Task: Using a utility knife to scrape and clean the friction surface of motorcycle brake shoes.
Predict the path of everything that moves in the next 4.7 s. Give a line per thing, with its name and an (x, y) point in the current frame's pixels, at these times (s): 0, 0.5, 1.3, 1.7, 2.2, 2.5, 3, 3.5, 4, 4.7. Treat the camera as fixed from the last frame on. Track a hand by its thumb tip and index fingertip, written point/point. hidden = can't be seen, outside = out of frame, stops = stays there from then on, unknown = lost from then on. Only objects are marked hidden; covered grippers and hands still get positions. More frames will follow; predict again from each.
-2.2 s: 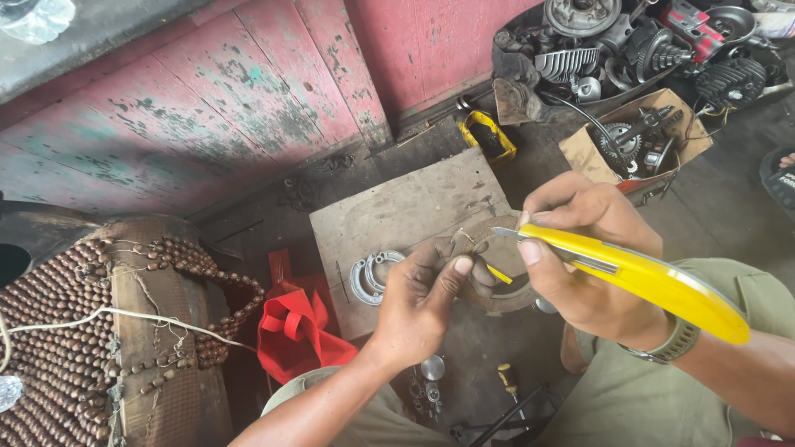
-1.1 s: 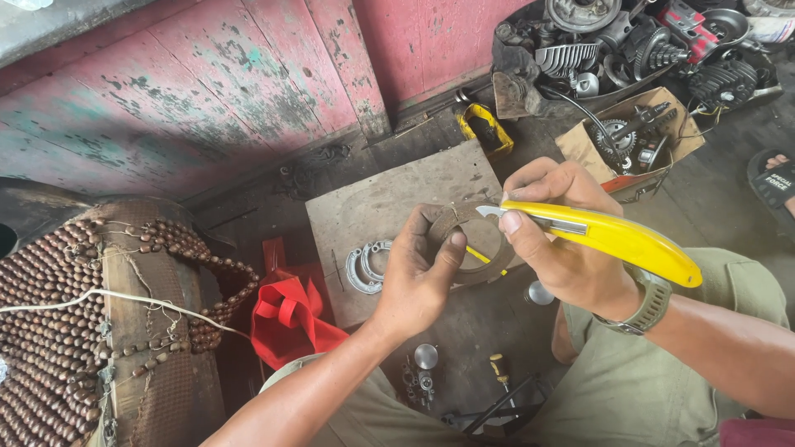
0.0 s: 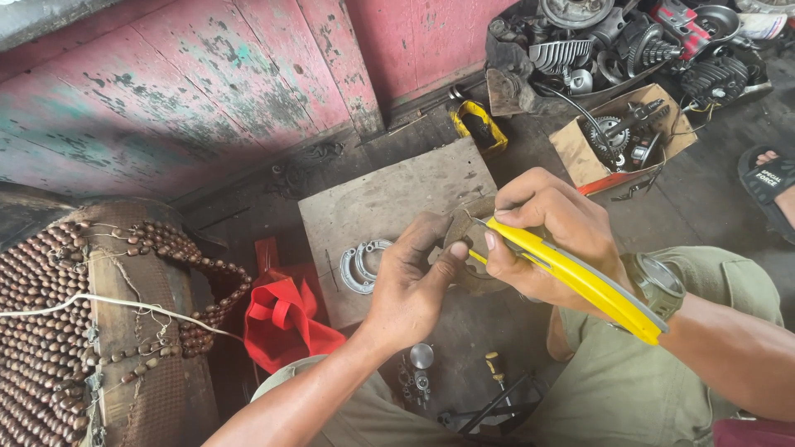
yellow utility knife: (575, 273) (575, 269) (578, 265) (576, 264) (577, 265) (579, 268) (575, 270) (564, 271) (569, 220) (578, 208)
left hand: (463, 251)/(469, 227) (462, 251)/(465, 227) (465, 252)/(470, 231) (466, 251)/(474, 228) (465, 251)/(470, 230) (464, 251)/(473, 233) (459, 256)/(467, 234) (449, 261)/(456, 234) (449, 255)/(451, 229) (460, 261)/(451, 203)
right hand: (486, 236)/(509, 224) (488, 237)/(510, 221) (490, 239)/(514, 225) (490, 237)/(514, 225) (489, 242)/(514, 227) (490, 242)/(515, 229) (489, 245)/(508, 230) (478, 248)/(497, 235) (502, 192)/(524, 162) (507, 181)/(522, 155)

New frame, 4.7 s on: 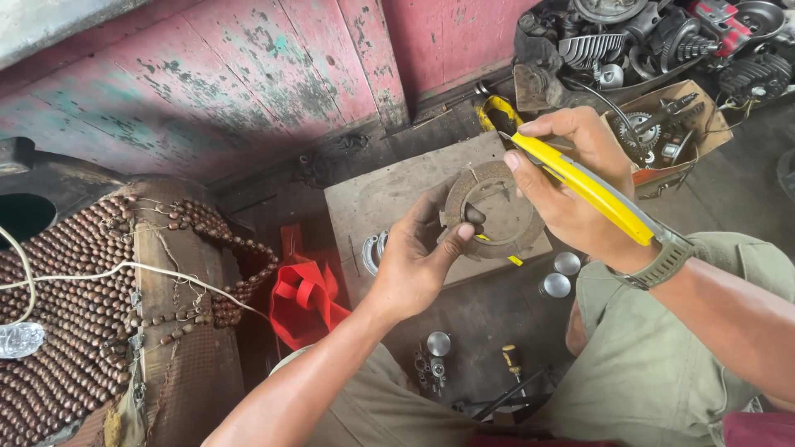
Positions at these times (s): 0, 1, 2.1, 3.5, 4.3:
yellow utility knife: (581, 183) (585, 210) (578, 231) (562, 246) (548, 253)
ring-shaped pair of brown brake shoes: (494, 210) (480, 231) (480, 218) stops
left hand: (469, 235)/(463, 182) (448, 210)/(458, 224) (447, 212)/(464, 196) (451, 224)/(471, 204) (448, 226)/(468, 208)
right hand: (515, 158)/(528, 132) (519, 175)/(541, 140) (498, 210)/(516, 184) (491, 216)/(502, 193) (483, 219)/(505, 208)

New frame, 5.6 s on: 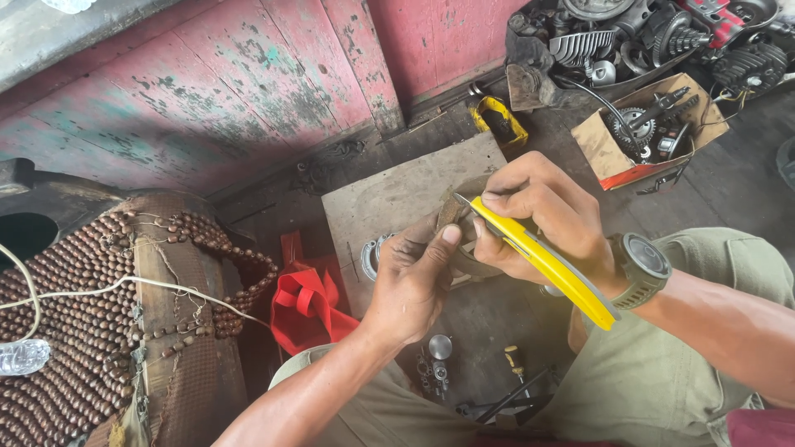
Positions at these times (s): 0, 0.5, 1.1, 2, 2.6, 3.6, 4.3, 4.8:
yellow utility knife: (543, 257) (562, 265) (551, 258) (548, 261) (542, 259) (553, 268) (550, 274) (549, 273)
right hand: (477, 221)/(496, 209) (486, 231)/(509, 218) (475, 224)/(502, 214) (475, 219)/(505, 207) (474, 215)/(503, 206) (476, 227)/(500, 219) (478, 225)/(511, 226) (476, 225)/(509, 224)

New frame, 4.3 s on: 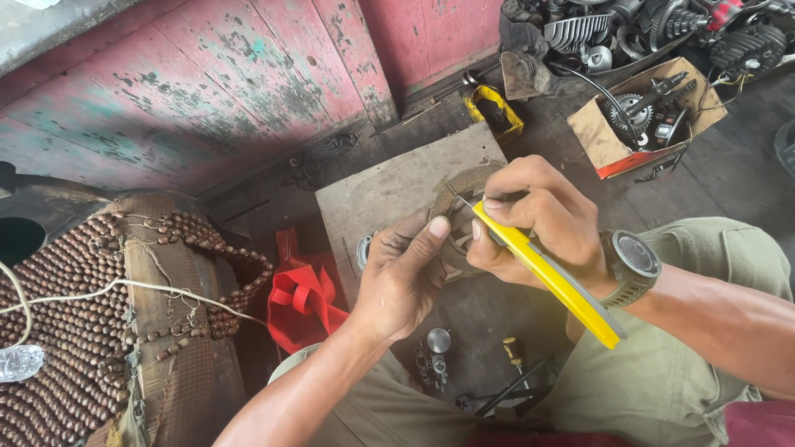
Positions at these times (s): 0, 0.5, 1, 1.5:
left hand: (440, 229)/(463, 207) (441, 229)/(467, 206) (447, 237)/(467, 227) (453, 239)/(472, 220)

